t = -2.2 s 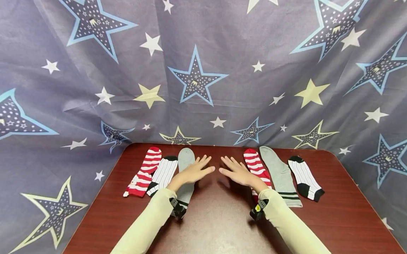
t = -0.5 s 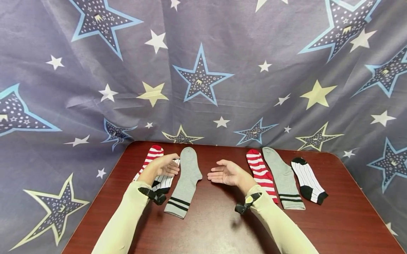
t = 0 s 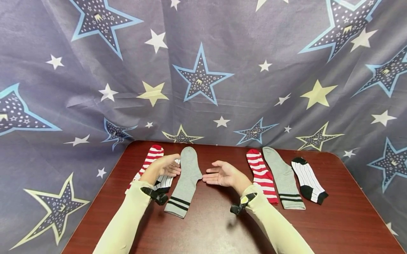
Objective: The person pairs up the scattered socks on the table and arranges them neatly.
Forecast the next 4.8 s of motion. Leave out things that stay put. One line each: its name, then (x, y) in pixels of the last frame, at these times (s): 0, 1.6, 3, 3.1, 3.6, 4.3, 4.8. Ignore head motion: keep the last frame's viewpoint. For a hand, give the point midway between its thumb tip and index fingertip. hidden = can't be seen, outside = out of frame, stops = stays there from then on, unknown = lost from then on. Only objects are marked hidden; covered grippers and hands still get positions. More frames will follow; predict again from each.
gray sock with black stripes: (188, 180) (196, 176) (208, 163) (209, 162) (210, 158) (211, 154) (209, 155)
left hand: (175, 163) (189, 166) (204, 152) (203, 151) (199, 150) (196, 145) (192, 145)

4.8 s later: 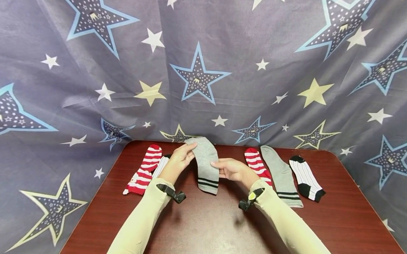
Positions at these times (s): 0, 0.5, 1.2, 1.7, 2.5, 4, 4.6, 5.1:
gray sock with black stripes: (207, 154) (207, 153) (207, 157) (207, 159) (211, 161) (213, 168) stops
left hand: (190, 144) (187, 141) (183, 140) (180, 146) (177, 154) (180, 163) (178, 165) (175, 166)
right hand: (206, 163) (208, 164) (211, 172) (217, 171) (232, 161) (236, 164) (238, 165) (239, 166)

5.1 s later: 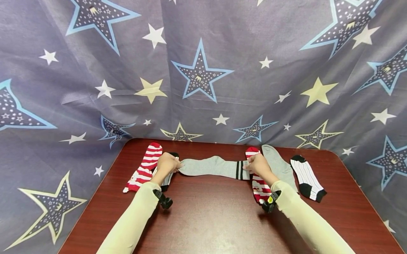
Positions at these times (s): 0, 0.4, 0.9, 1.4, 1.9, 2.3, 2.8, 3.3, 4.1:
left hand: (176, 165) (175, 165) (176, 166) (175, 167) (175, 166) (175, 167) (176, 165) (200, 153) (257, 160)
right hand: (240, 166) (241, 166) (241, 166) (241, 167) (242, 167) (242, 168) (242, 164) (257, 152) (284, 155)

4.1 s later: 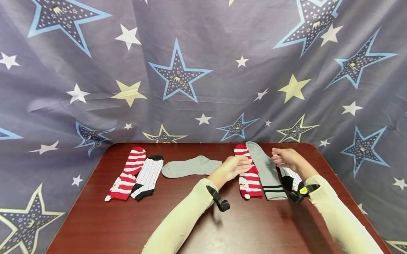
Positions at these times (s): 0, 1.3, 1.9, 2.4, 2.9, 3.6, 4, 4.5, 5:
gray sock with black stripes: (266, 169) (266, 169) (266, 169) (268, 168) (268, 167) (267, 164) (266, 161) (264, 154) (257, 152)
left hand: (241, 157) (255, 173) (254, 173) (255, 174) (255, 172) (252, 165) (251, 159) (250, 150) (246, 147)
right hand: (266, 151) (273, 163) (271, 168) (268, 171) (266, 168) (264, 164) (263, 160) (258, 152) (253, 154)

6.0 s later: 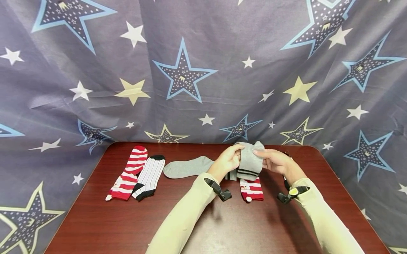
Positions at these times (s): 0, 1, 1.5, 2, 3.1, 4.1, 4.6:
gray sock with black stripes: (251, 152) (244, 148) (240, 148) (235, 148) (225, 147) (216, 149) (211, 150)
left hand: (241, 146) (230, 141) (225, 139) (216, 138) (197, 140) (184, 147) unknown
right hand: (247, 152) (239, 157) (239, 162) (240, 162) (241, 160) (240, 151) (239, 150)

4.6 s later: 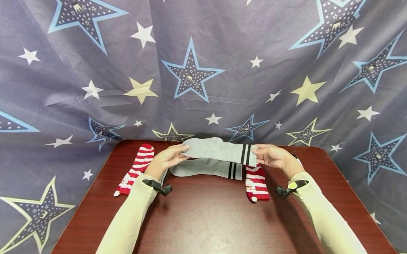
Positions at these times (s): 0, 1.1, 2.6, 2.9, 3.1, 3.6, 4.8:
gray sock with black stripes: (218, 149) (211, 153) (210, 161) stops
right hand: (245, 150) (238, 148) (233, 152) (232, 153) (232, 153) (234, 155) (232, 156)

